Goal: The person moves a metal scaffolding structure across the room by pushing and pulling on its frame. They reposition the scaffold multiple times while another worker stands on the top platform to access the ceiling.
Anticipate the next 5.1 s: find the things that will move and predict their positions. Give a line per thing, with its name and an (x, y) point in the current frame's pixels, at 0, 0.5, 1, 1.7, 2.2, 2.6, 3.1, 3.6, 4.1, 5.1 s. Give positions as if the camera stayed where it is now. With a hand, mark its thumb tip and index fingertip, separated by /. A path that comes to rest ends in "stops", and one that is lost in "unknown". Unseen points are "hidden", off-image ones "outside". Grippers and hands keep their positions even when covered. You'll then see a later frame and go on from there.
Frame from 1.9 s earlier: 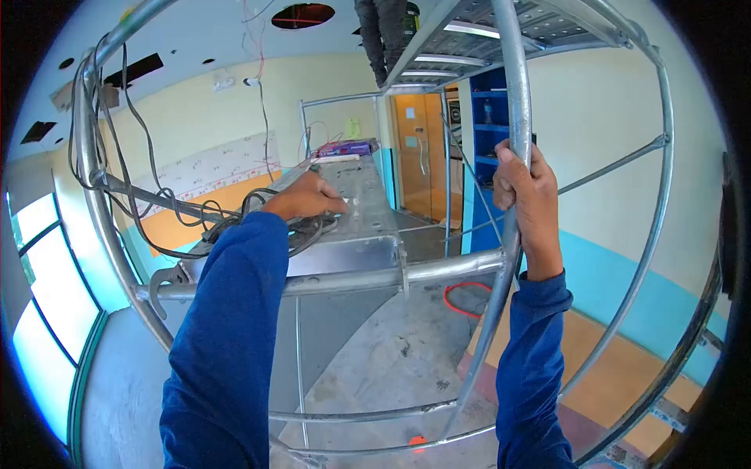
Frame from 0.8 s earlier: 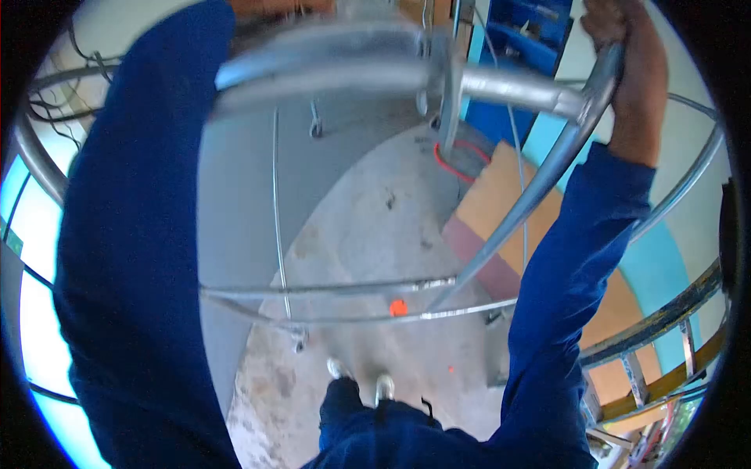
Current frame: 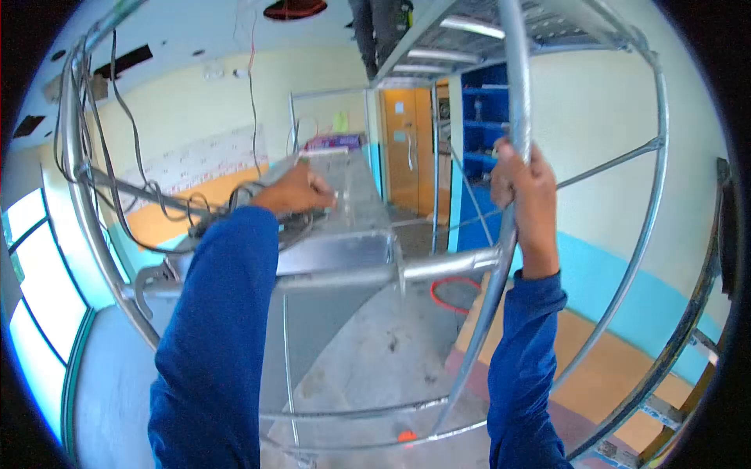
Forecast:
metal rolling scaffold: (370, 229) (366, 219) (362, 218) (358, 218) (333, 236) (232, 251) (273, 240) (296, 266) (279, 250) (235, 249)
left hand: (332, 207)/(327, 202) (335, 206)/(329, 201) (333, 207)/(329, 201) (332, 192)/(325, 182) (209, 84)/(211, 53) (61, 126)/(49, 123) (102, 131)/(82, 117) (93, 126)/(96, 132) (93, 125)/(94, 137) (84, 138)/(86, 146)
right hand: (501, 147)/(499, 149) (506, 146)/(501, 149) (506, 145)/(499, 147) (505, 146)/(500, 147) (501, 146)/(503, 155) (521, 149)/(523, 163) (551, 163)/(549, 144) (498, 152)/(524, 163) (499, 154)/(519, 165) (504, 157)/(517, 177)

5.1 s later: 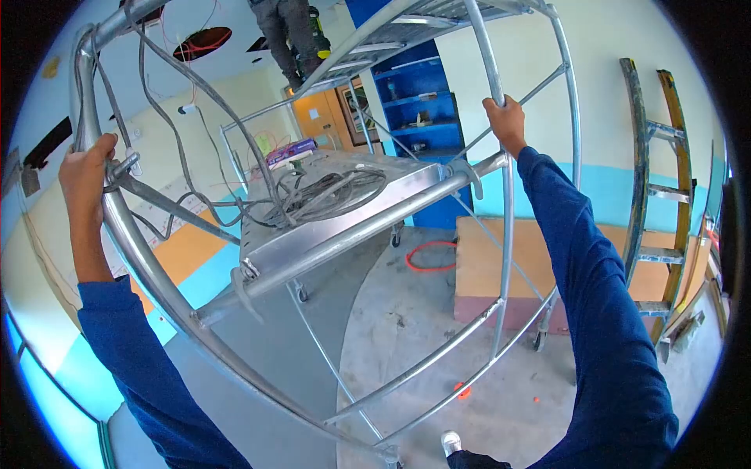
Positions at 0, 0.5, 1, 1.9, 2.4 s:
metal rolling scaffold: (358, 193) (358, 198) (355, 197) (325, 208) (331, 205)
right hand: (487, 99)/(494, 110) (487, 99)/(494, 111) (487, 100)/(493, 111) (490, 102)/(505, 91) (497, 97)/(499, 89)

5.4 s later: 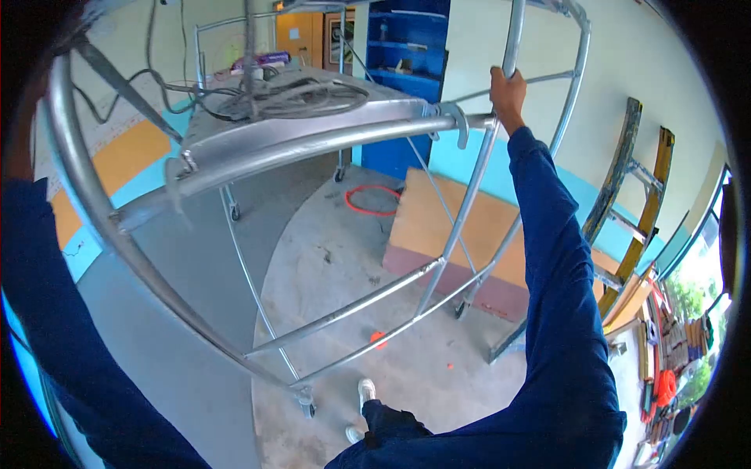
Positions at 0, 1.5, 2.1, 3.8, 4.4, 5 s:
metal rolling scaffold: (329, 117) (298, 108) (305, 109) hidden hidden (358, 104)
right hand: (493, 68)/(498, 77) (449, 51)/(454, 46) outside/(523, 3) unknown

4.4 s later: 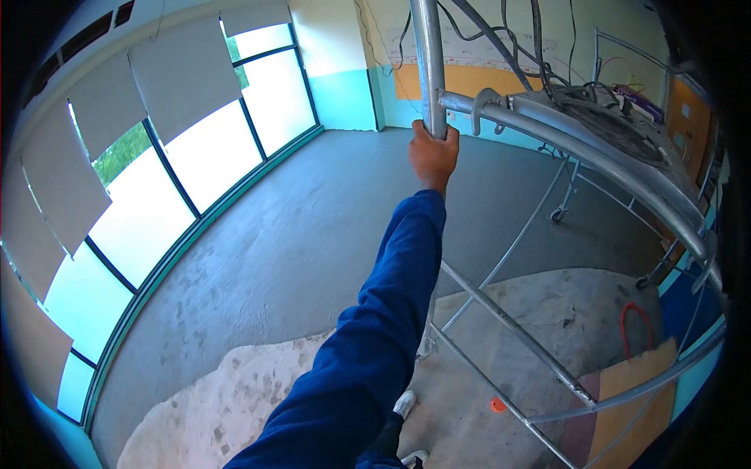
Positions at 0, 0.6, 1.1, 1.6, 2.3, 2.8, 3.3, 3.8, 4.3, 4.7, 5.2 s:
metal rolling scaffold: hidden (632, 148) (649, 162) (662, 181) (671, 192) (646, 164) (633, 145) (623, 137) (626, 132) (635, 135) (623, 132)

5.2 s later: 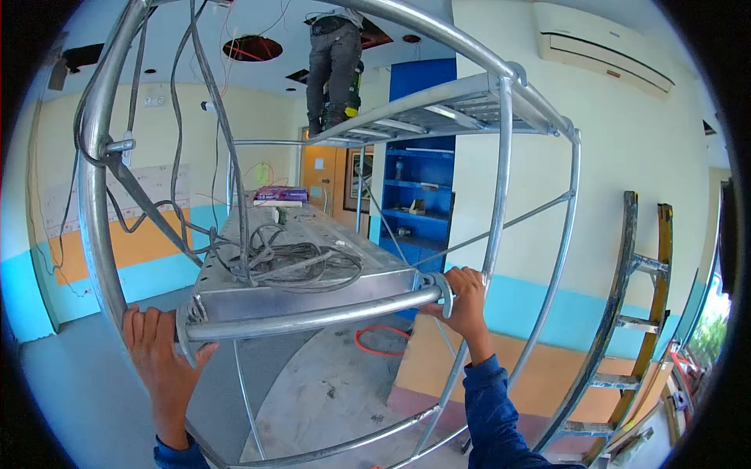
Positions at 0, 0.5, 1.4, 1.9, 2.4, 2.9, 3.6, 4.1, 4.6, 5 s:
metal rolling scaffold: (323, 272) (320, 271) (321, 271) (323, 273) (318, 273) (321, 273) (295, 282) (306, 280) (318, 274) (343, 276)
left hand: (210, 350)/(168, 315) (207, 340)/(168, 320) (202, 343)/(169, 318) (201, 339)/(168, 317) (211, 338)/(166, 319) (205, 337)/(169, 317) (202, 337)/(174, 299) (200, 345)/(187, 306) (206, 352)/(195, 298) (205, 347)/(195, 299)
right hand: (419, 307)/(440, 282) (423, 306)/(439, 282) (422, 311)/(440, 283) (423, 303)/(438, 282) (421, 309)/(436, 281) (419, 308)/(437, 280) (425, 302)/(440, 277) (429, 302)/(445, 274) (427, 306)/(442, 270) (430, 312)/(435, 260)

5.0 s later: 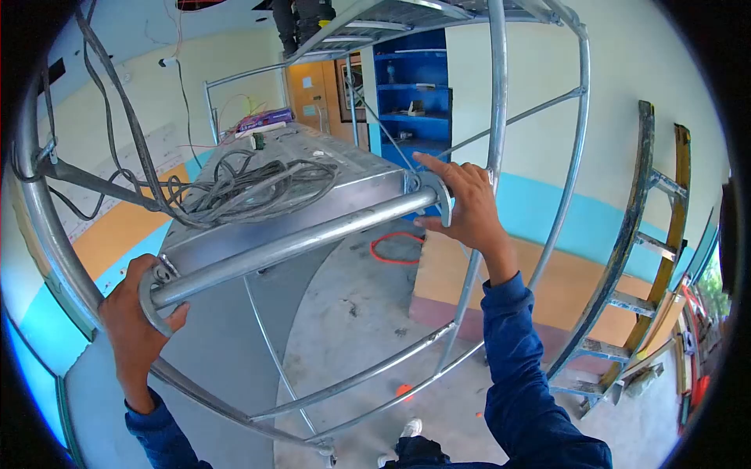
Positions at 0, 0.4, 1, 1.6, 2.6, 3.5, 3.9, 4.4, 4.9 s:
metal rolling scaffold: (305, 193) (285, 194) (292, 185) (285, 180) (282, 185) (280, 187) (274, 190) (270, 191) (287, 188)
left hand: (178, 310)/(153, 264) (173, 303)/(149, 263) (174, 306)/(149, 273) (183, 294)/(144, 279) (182, 305)/(148, 284) (185, 318)/(153, 277) (188, 306)/(153, 280) (189, 305)/(153, 284) (180, 316)/(150, 274)
right hand: (427, 222)/(423, 157) (420, 216)/(420, 160) (423, 217)/(417, 173) (418, 215)/(417, 176) (414, 219)/(413, 177) (422, 225)/(410, 180) (419, 222)/(415, 172) stops

